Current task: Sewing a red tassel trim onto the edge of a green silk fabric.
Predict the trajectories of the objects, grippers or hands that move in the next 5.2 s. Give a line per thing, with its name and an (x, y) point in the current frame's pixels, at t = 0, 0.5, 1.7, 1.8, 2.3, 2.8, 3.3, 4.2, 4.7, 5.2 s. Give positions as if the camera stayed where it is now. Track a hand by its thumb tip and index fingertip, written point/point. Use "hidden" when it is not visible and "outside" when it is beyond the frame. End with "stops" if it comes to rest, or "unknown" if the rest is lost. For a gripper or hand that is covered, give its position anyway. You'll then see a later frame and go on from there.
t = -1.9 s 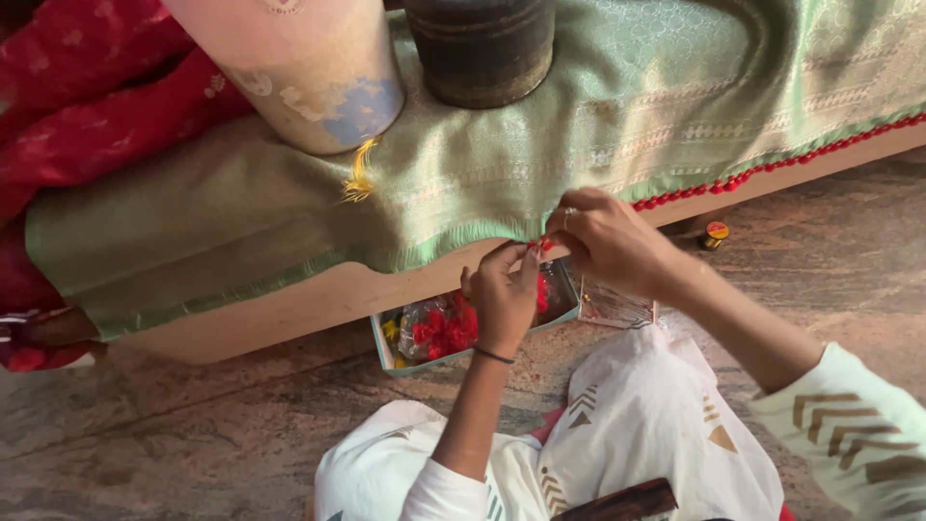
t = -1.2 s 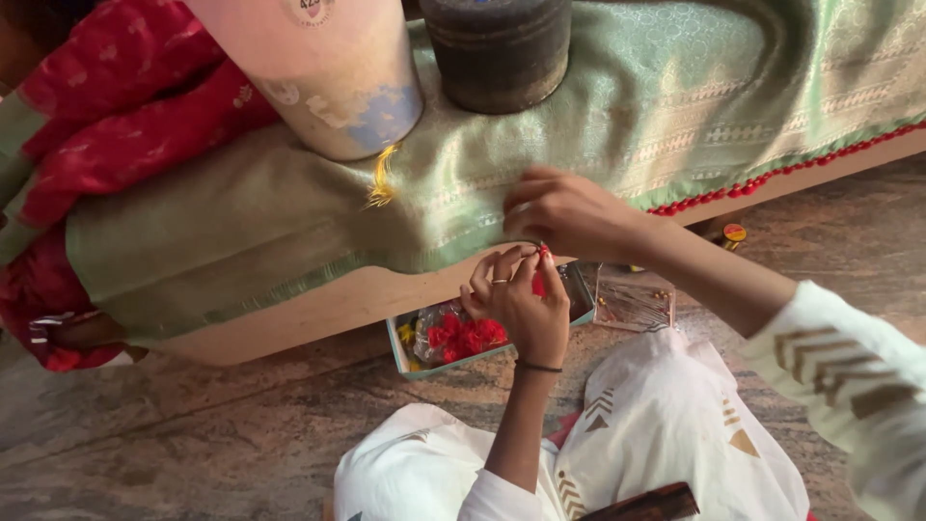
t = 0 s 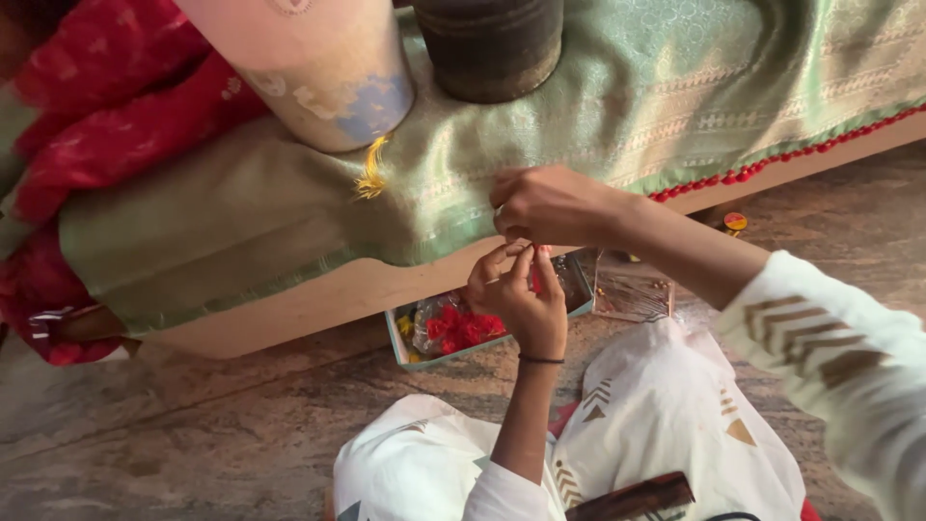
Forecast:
red thread tassel: (538, 272) (543, 253) (553, 285) (556, 286) (546, 273) (568, 283) (561, 282) (573, 287) stops
right hand: (511, 230)/(518, 228) (556, 255)/(548, 242) (564, 245)/(552, 240) (560, 256)/(549, 242) (578, 265)/(554, 242) (573, 241)/(572, 235) (571, 244)/(570, 238) (568, 250)/(573, 245) stops

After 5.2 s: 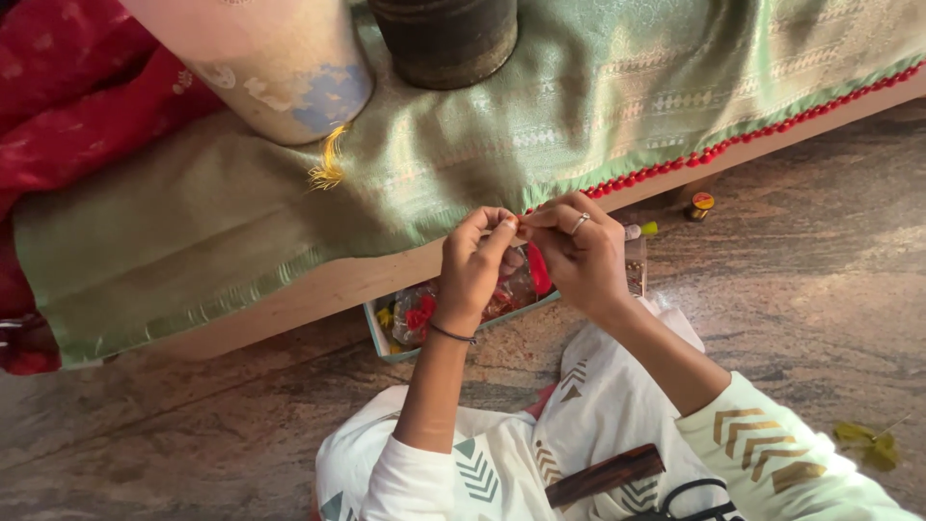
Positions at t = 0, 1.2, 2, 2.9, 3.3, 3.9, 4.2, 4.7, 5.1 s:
black-handled scissors: (683, 511) (683, 511) (683, 511) (683, 511) (683, 511) (683, 511) (683, 511) outside (656, 518)
red thread tassel: (537, 265) (529, 260) (524, 252) (520, 258) (539, 246) (543, 243) (533, 253) stops
left hand: (509, 219)/(515, 225) (518, 216)/(523, 223) (512, 220)/(506, 216) (508, 218)/(509, 219) (500, 212)/(502, 217) (517, 188)/(524, 223) (482, 208)/(511, 204) (506, 219)/(497, 228) (484, 229)/(488, 226)
right hand: (534, 233)/(530, 218) (541, 231)/(540, 230) (526, 221)/(521, 209) (528, 233)/(529, 224) (555, 202)/(553, 203) (544, 188)/(546, 187) (544, 211)/(545, 212) outside outside/(677, 505)

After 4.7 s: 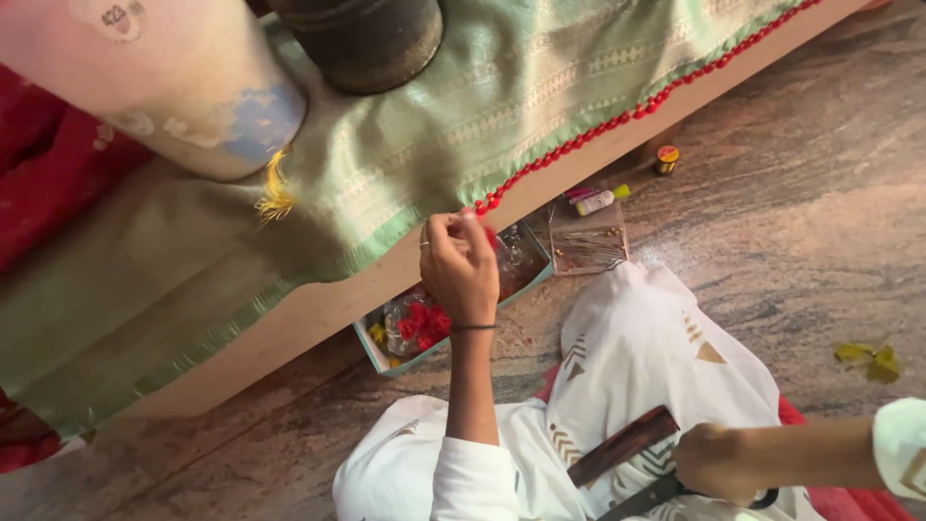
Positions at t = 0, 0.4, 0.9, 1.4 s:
black-handled scissors: (663, 492) (673, 480) (636, 362) (592, 302)
left hand: (468, 213)/(461, 224) (448, 228)/(452, 223) (450, 228)/(460, 224) (442, 233)/(448, 233)
right hand: (719, 488)/(715, 479) (752, 492)/(693, 462) (669, 400)/(672, 394) (636, 344)/(657, 354)

